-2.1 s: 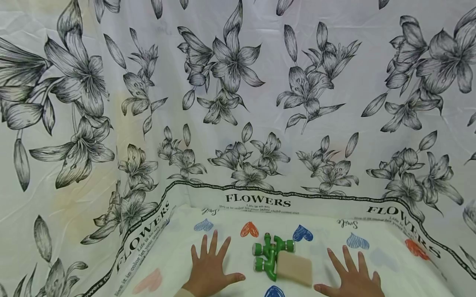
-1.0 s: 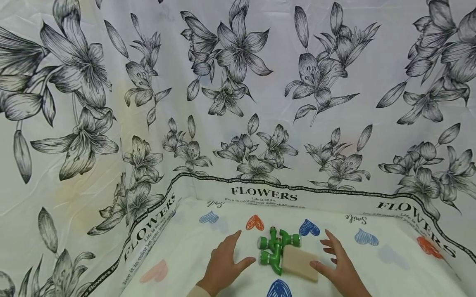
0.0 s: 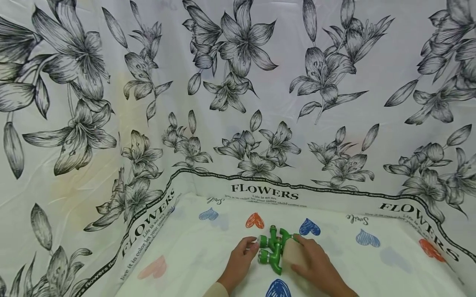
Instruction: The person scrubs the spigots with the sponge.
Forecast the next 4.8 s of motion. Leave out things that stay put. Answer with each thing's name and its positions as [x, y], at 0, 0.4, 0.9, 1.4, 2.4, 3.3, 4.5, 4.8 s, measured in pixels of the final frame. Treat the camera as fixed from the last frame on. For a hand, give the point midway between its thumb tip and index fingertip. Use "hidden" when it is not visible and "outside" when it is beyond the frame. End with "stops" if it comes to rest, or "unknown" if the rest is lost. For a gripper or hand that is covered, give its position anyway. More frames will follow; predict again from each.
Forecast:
beige sponge: [295, 256] [304, 243] [314, 240] [318, 240] [297, 246] [301, 238] [294, 243] [303, 238]
green plastic spigot: [272, 259] [273, 258] [273, 260] [272, 248] [276, 239] [282, 246] [278, 244] [284, 248]
left hand: [253, 242] [260, 249] [264, 258] [263, 246] [272, 233] [270, 234] [270, 234] [274, 237]
right hand: [287, 252] [296, 237] [307, 234] [308, 237] [287, 243] [294, 235] [285, 243] [295, 237]

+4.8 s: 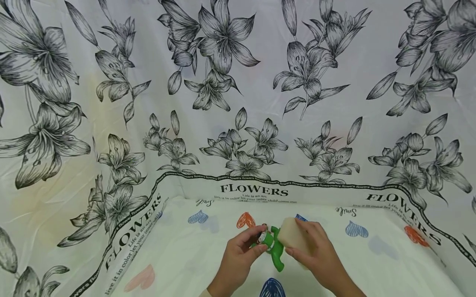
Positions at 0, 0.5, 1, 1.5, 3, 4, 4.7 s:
beige sponge: [292, 236] [282, 248] [283, 249] [281, 250] [292, 247] [290, 243] [294, 241]
green plastic spigot: [274, 247] [267, 240] [265, 240] [266, 241] [265, 239] [267, 249] [269, 252]
left hand: [263, 237] [262, 236] [258, 234] [260, 237] [251, 236] [260, 249] [261, 252]
right hand: [285, 236] [274, 249] [274, 249] [273, 250] [282, 245] [280, 241] [284, 239]

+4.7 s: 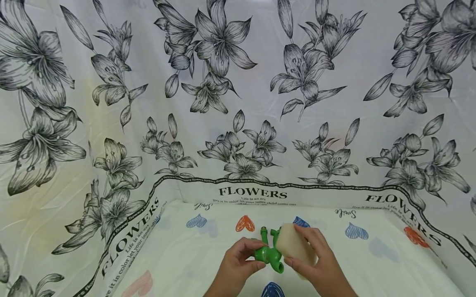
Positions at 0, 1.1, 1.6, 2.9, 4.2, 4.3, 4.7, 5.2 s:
beige sponge: [294, 244] [284, 263] [292, 256] [288, 256] [298, 249] [298, 250] [290, 256] [283, 261]
right hand: [284, 242] [276, 260] [282, 254] [279, 252] [288, 246] [288, 246] [280, 253] [275, 256]

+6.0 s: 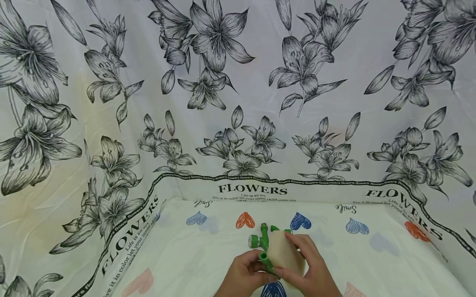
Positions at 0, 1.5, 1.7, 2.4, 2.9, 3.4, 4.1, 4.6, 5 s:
beige sponge: [285, 253] [277, 260] [277, 260] [293, 247] [281, 256] [275, 263] [287, 251] [289, 250] [276, 262]
green plastic spigot: [266, 262] [266, 240] [264, 243] [272, 261] [264, 257] [264, 242] [268, 260] [270, 260] [259, 244]
left hand: [271, 269] [265, 261] [265, 262] [271, 269] [268, 265] [263, 261] [269, 267] [270, 266] [262, 254]
right hand: [274, 251] [269, 256] [268, 256] [282, 243] [272, 253] [265, 261] [277, 246] [278, 245] [267, 258]

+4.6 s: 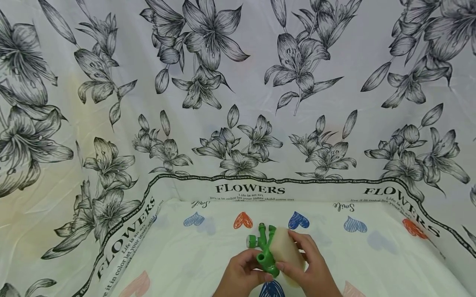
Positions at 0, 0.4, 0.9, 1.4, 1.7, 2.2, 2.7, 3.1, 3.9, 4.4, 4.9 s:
beige sponge: [286, 251] [273, 263] [274, 262] [279, 258] [283, 258] [274, 262] [272, 265] [281, 263] [274, 265] [273, 266] [281, 259]
green plastic spigot: [268, 261] [257, 245] [256, 243] [259, 246] [260, 247] [258, 241] [258, 240] [262, 246] [260, 241] [259, 242] [262, 250]
left hand: [267, 268] [260, 255] [258, 251] [258, 253] [259, 256] [255, 254] [255, 250] [259, 257] [257, 252] [257, 253] [258, 258]
right hand: [275, 246] [265, 259] [264, 258] [269, 251] [271, 249] [265, 258] [264, 260] [269, 251] [265, 258] [263, 260] [270, 251]

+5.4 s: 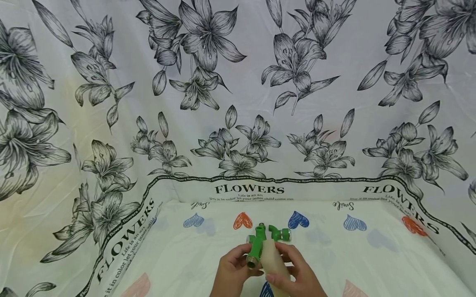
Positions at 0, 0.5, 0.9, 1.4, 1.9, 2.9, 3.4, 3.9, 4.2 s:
green plastic spigot: [256, 248] [250, 243] [252, 243] [258, 246] [255, 244] [244, 245] stops
left hand: [256, 255] [252, 254] [250, 252] [254, 254] [248, 246] stops
right hand: [265, 257] [259, 263] [261, 260] [266, 254] [262, 259] [258, 257] [268, 246] [260, 255] [260, 256]

